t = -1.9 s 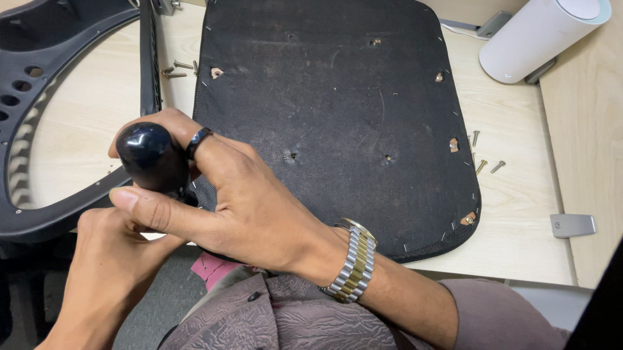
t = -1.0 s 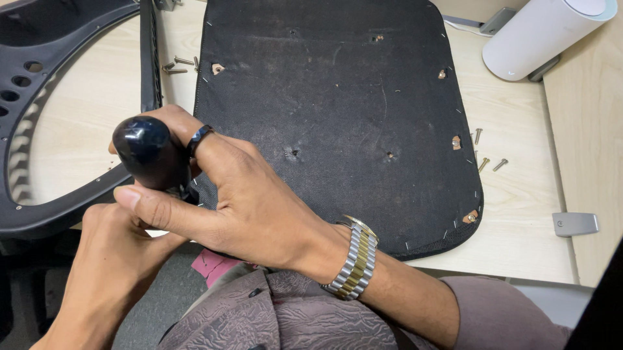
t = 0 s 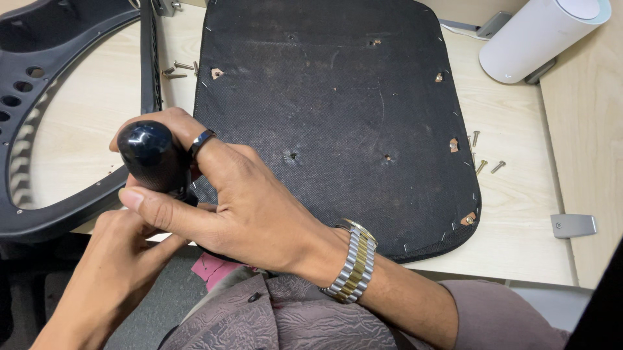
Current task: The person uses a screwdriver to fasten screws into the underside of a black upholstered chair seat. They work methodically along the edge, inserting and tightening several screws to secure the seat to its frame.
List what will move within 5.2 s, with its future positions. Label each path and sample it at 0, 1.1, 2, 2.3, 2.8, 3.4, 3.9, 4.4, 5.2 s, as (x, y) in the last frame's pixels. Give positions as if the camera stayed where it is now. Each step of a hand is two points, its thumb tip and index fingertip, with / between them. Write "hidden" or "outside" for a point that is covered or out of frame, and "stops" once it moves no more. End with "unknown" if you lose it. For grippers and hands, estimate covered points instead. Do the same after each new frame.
black-handled screwdriver: (160, 169) (168, 182) (163, 168) (135, 189) (133, 170) (129, 170) (112, 176) (128, 174) (144, 166)
left hand: (190, 229)/(181, 219) (208, 238)/(198, 226) (213, 237)/(207, 225) (207, 244)/(207, 232) (209, 242)/(205, 233) (207, 244)/(207, 233) (193, 222)/(167, 174) (196, 232)/(173, 213) (202, 234)/(192, 224)
right hand: (132, 209)/(133, 159) (160, 152)/(144, 150) (134, 173)/(115, 140) (118, 167)/(100, 125) (109, 144)/(95, 99) (118, 135)/(91, 108) (82, 234)/(68, 156) (115, 227)/(92, 147) (118, 185)/(105, 125)

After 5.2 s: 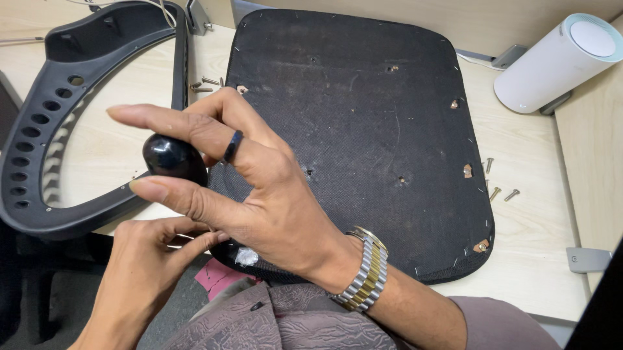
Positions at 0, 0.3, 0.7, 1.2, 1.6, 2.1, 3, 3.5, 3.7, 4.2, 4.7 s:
black-handled screwdriver: (181, 173) (180, 169) (161, 171) (143, 178) (144, 169) (155, 174) (209, 165) (293, 158) (343, 189) (331, 188) (364, 195)
small metal screw: hidden hidden hidden hidden hidden hidden (215, 242) (225, 227) (234, 214) (303, 185) (339, 189)
left hand: (218, 239)/(209, 229) (215, 246)/(217, 232) (218, 245)/(221, 233) (215, 244)/(217, 233) (209, 245)/(214, 232) (215, 242)/(216, 233) (216, 240)/(209, 233) (223, 218)/(214, 211) (224, 209)/(224, 197) (296, 181)/(298, 168) (335, 183)/(336, 178)
right hand: (160, 189)/(151, 134) (160, 185)/(144, 137) (131, 199)/(122, 137) (108, 201)/(113, 147) (111, 189)/(114, 137) (142, 205)/(134, 146) (195, 158)/(191, 99) (338, 119)/(336, 99) (380, 138)/(372, 130) (305, 191)/(308, 187) (341, 191)/(345, 194)

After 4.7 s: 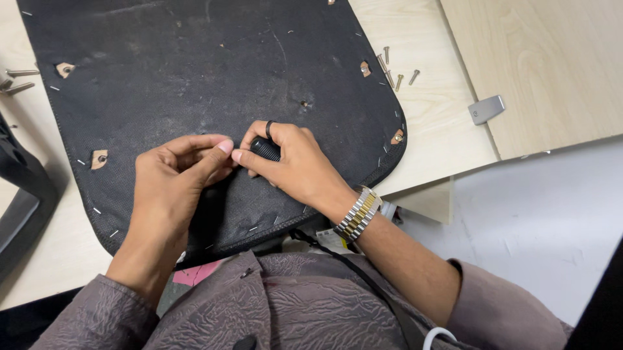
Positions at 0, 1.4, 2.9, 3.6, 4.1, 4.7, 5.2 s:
black-handled screwdriver: (265, 149) (438, 111) (465, 34) (475, 18) (476, 12) (477, 4) (476, 4)
black upholstered chair seat: (219, 92) (244, 82) (291, 71) stops
small metal screw: (235, 151) hidden (387, 116) (388, 94) (392, 94) hidden hidden
left hand: (226, 145)/(229, 139) (254, 145)/(254, 138) (387, 120)/(383, 106) (392, 97)/(388, 87) (397, 97)/(393, 87) stops
right hand: (236, 153)/(245, 153) (394, 83)/(419, 101) outside outside outside outside/(448, 1) outside/(447, 4)

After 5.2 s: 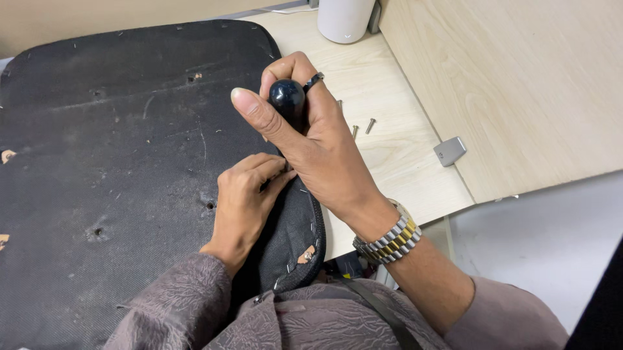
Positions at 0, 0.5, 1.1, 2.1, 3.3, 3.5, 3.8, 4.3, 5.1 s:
black-handled screwdriver: (288, 109) (273, 113) (277, 117) (272, 106) (294, 107) (284, 109) (277, 108) (270, 114) (286, 108)
right hand: (243, 105)/(266, 108) (226, 112)/(259, 120) (288, 76)/(265, 106) (272, 52)/(254, 97) (299, 30)/(280, 92) (295, 40)/(269, 80) (284, 46)/(260, 92) (273, 75)/(264, 88) (281, 134)/(297, 96)

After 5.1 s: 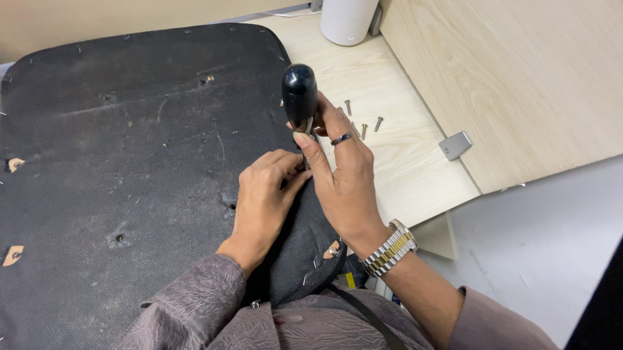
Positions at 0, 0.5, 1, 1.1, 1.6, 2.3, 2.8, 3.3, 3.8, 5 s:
black-handled screwdriver: (301, 109) (304, 110) (309, 111) (307, 108) (314, 114) (311, 115) (306, 117) (309, 111) (317, 110) (305, 112)
right hand: (295, 135)/(311, 98) (295, 140)/(303, 128) (294, 143)/(307, 133) (297, 141)/(311, 127) (294, 141)/(307, 129) (294, 141)/(308, 131) (290, 142)/(304, 130) (293, 140)/(309, 127) (297, 137)/(312, 126) (292, 139)/(307, 127)

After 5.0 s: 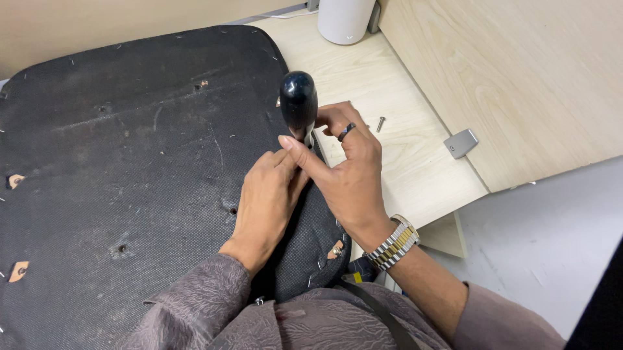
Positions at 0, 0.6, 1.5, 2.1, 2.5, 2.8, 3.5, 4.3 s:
black-handled screwdriver: (299, 113) (306, 107) (318, 101) (315, 98) (315, 107) (320, 104) (315, 107) (329, 113)
right hand: (287, 141)/(302, 127) (293, 137)/(307, 124) (302, 129)/(309, 117) (304, 128)/(315, 89) (298, 137)/(315, 118) (306, 135)/(314, 123) (299, 135)/(309, 125) (300, 138)/(313, 117)

